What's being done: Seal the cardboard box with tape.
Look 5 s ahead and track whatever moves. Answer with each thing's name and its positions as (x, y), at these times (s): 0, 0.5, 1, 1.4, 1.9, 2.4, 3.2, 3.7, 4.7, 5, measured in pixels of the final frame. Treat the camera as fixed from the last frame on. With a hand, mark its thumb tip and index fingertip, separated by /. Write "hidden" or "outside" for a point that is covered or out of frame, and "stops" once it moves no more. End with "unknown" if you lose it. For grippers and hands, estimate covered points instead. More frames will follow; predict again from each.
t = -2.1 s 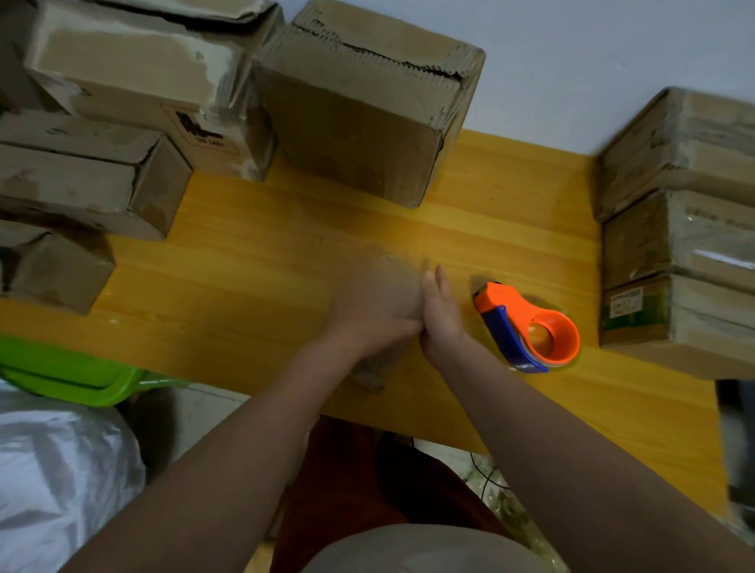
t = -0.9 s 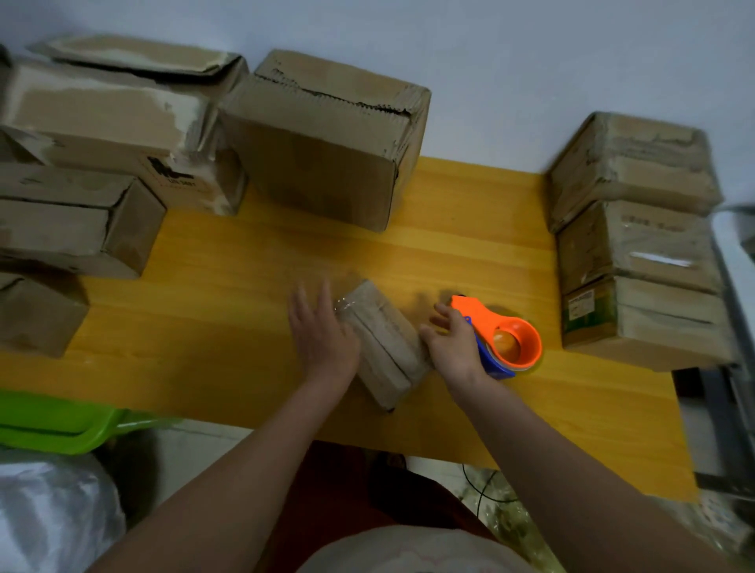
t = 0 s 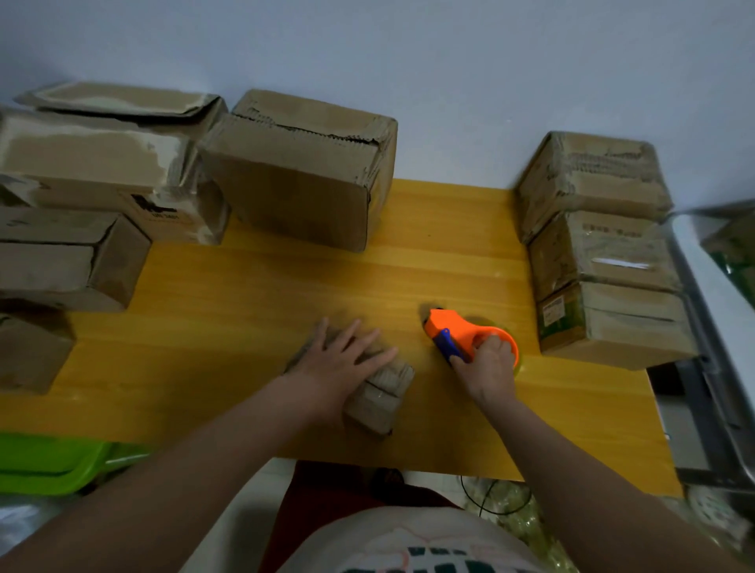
small taped cardboard box: (357, 383) (350, 322) (351, 329) stops
orange and blue tape dispenser: (470, 339) (456, 329) (442, 314) (437, 330) (432, 325) (437, 351) (418, 343) (413, 344) (413, 343) (434, 391)
left hand: (356, 427)/(395, 340) (375, 349)/(358, 274) (397, 260)/(407, 265) (413, 257)/(416, 269) (393, 277)/(394, 273) (386, 252)/(382, 251) (375, 268)/(379, 269) (380, 268)/(379, 272) (388, 272)/(379, 286) (385, 271)/(377, 286)
right hand: (454, 359)/(484, 348) (457, 348)/(463, 347) (458, 341)/(448, 334) (440, 343)/(448, 346) (427, 310)/(421, 329) (427, 342)/(431, 352) (392, 315)/(418, 347) (392, 323)/(419, 348) (398, 325)/(416, 351) (420, 375)/(426, 400)

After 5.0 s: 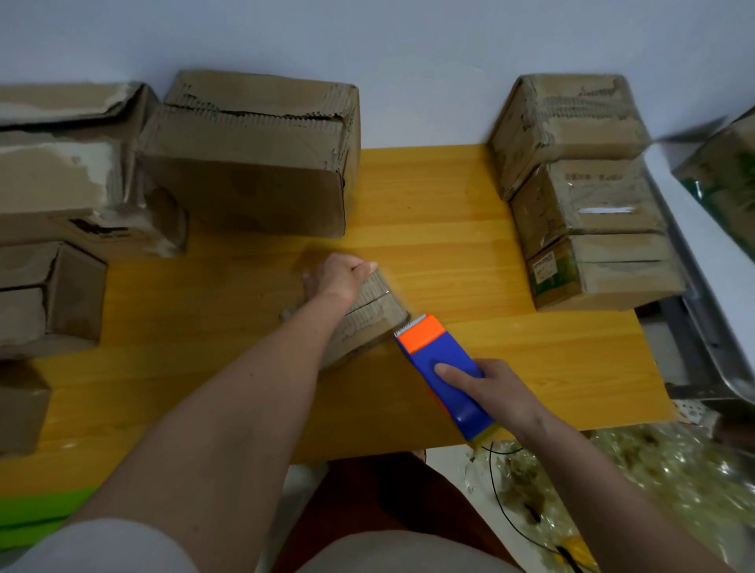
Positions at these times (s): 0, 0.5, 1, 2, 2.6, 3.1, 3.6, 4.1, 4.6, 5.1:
small taped cardboard box: (350, 317) (340, 335) (318, 309) (311, 309) (313, 306) (313, 307) (320, 320) (318, 325) (302, 321) (304, 322)
orange and blue tape dispenser: (447, 378) (443, 377) (424, 349) (437, 362) (443, 347) (444, 355) (459, 316) (450, 314) stops
left hand: (373, 259)/(368, 276) (387, 326)/(383, 279) (366, 324)/(357, 261) (350, 278)/(345, 246) (376, 288)/(324, 244) (375, 287)/(318, 241) (375, 313)/(312, 254) (368, 337)/(300, 281) (333, 355)/(303, 272) (328, 359)/(305, 272)
right hand: (432, 367)/(441, 388) (430, 364)/(439, 380) (418, 336)/(419, 355) (427, 350)/(450, 374) (426, 337)/(453, 352) (430, 342)/(453, 349) (454, 334)/(470, 321) (355, 322)/(348, 314) (337, 318)/(340, 286) (335, 294)/(335, 275)

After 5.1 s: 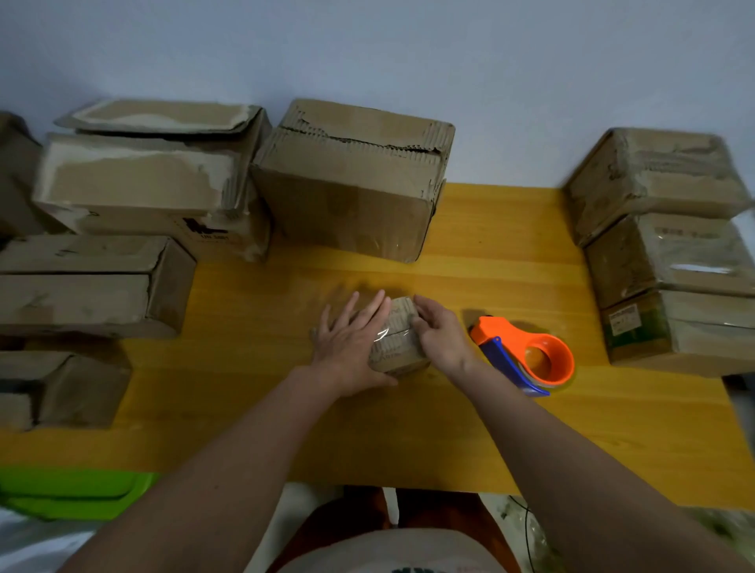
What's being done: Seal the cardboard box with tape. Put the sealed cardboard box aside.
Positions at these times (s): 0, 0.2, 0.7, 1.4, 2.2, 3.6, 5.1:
small taped cardboard box: (377, 340) (378, 339) (379, 341) (382, 342) (384, 355) (692, 392) (672, 396)
left hand: (399, 381)/(387, 292) (398, 381)/(386, 292) (399, 382)/(387, 292) (416, 383)/(380, 297) (341, 329)/(308, 294) (737, 410)/(716, 384) (571, 380)/(549, 355)
right hand: (413, 318)/(412, 299) (418, 306)/(416, 283) (390, 304)/(388, 308) (440, 300)/(401, 307) (459, 316)/(447, 308) outside (677, 376)/(687, 354)

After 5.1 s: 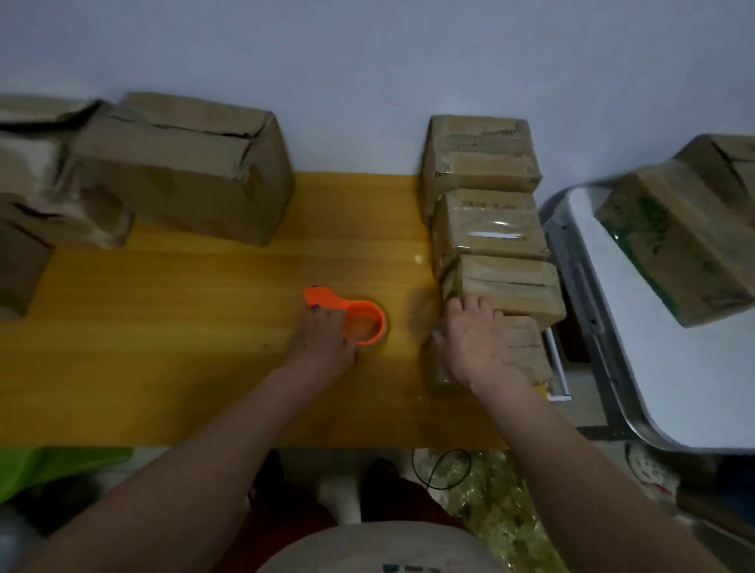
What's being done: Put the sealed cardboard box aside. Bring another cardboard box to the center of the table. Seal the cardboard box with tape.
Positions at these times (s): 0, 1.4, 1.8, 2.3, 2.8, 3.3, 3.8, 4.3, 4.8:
orange and blue tape dispenser: (346, 318) hidden (371, 320) (371, 320) (371, 320) (371, 320) (371, 320) (365, 322) (354, 302)
small cardboard box with dark seam: (19, 272) outside outside (42, 323) (181, 326) (211, 329) (224, 322) (224, 324) (210, 325)
left hand: (350, 334)/(342, 315) outside outside (90, 322)/(84, 295) (188, 323)/(202, 295) (251, 366)/(241, 292) (246, 357)/(260, 324) (246, 359)/(259, 318) (212, 340)/(232, 301)
right hand: (432, 323)/(449, 305) outside outside (99, 315)/(122, 289) (232, 309)/(248, 284) (244, 317)/(257, 298) (275, 319)/(277, 300) (316, 303)/(335, 300) (326, 309)/(338, 311)

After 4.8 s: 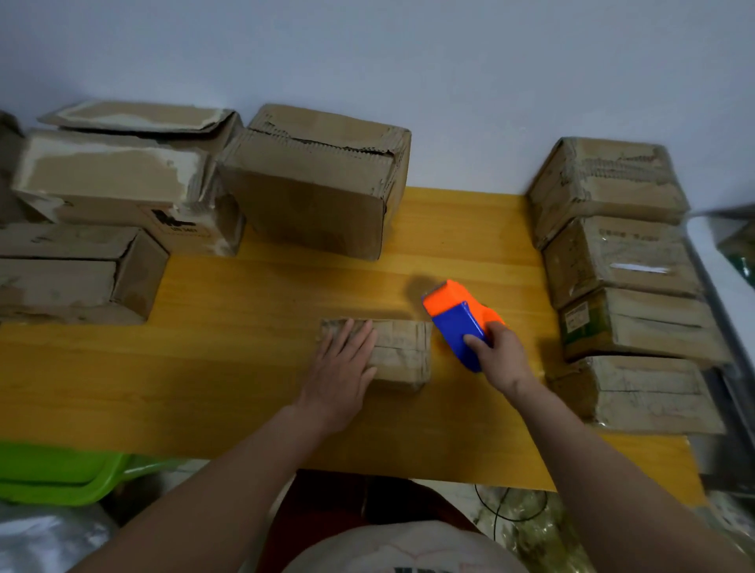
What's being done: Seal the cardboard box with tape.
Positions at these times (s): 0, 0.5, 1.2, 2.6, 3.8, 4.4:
orange and blue tape dispenser: (464, 325) (435, 310) (412, 325) (411, 331) (403, 335) (402, 337)
small cardboard box with dark seam: (376, 352) (375, 357) (366, 364) stops
left hand: (375, 368)/(376, 324) (373, 368)/(366, 329) (332, 309)/(362, 335) (297, 309)/(305, 316) (298, 327)/(305, 337) (314, 346)/(280, 347)
right hand: (467, 337)/(477, 340) (460, 269)/(466, 316) (408, 283)/(429, 330) (371, 317)/(395, 328) (351, 320)/(387, 329) (348, 320)/(389, 327)

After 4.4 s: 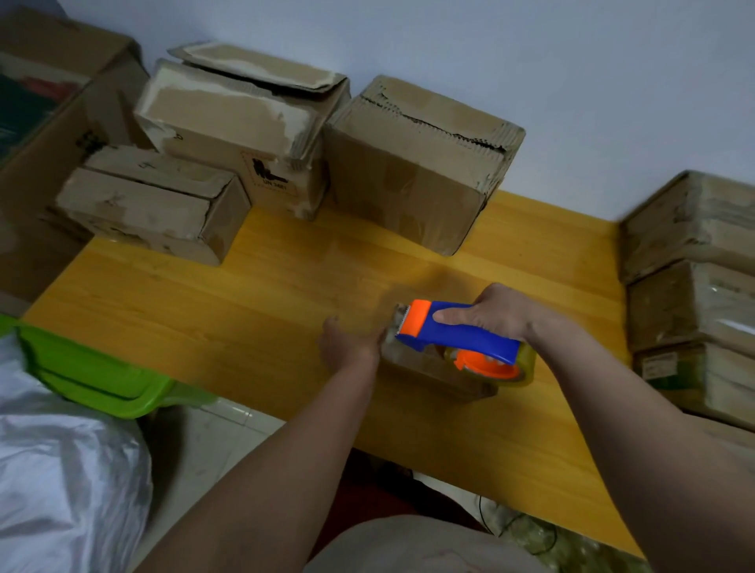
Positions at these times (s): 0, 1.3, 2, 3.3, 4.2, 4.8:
orange and blue tape dispenser: (464, 340) (526, 353) (522, 358) (502, 351) (532, 364) (547, 376)
small cardboard box with dark seam: (434, 364) (438, 351) (448, 353) (408, 328) stops
left hand: (379, 327)/(343, 320) (410, 391)/(408, 288) (460, 398)/(456, 294) (443, 372)/(438, 296) (451, 322)/(442, 298) (452, 322)/(443, 283)
right hand: (432, 310)/(469, 328) (491, 329)/(526, 348) (490, 335)/(518, 348) (481, 333)/(497, 347) (515, 349)/(528, 358) (533, 364)/(546, 373)

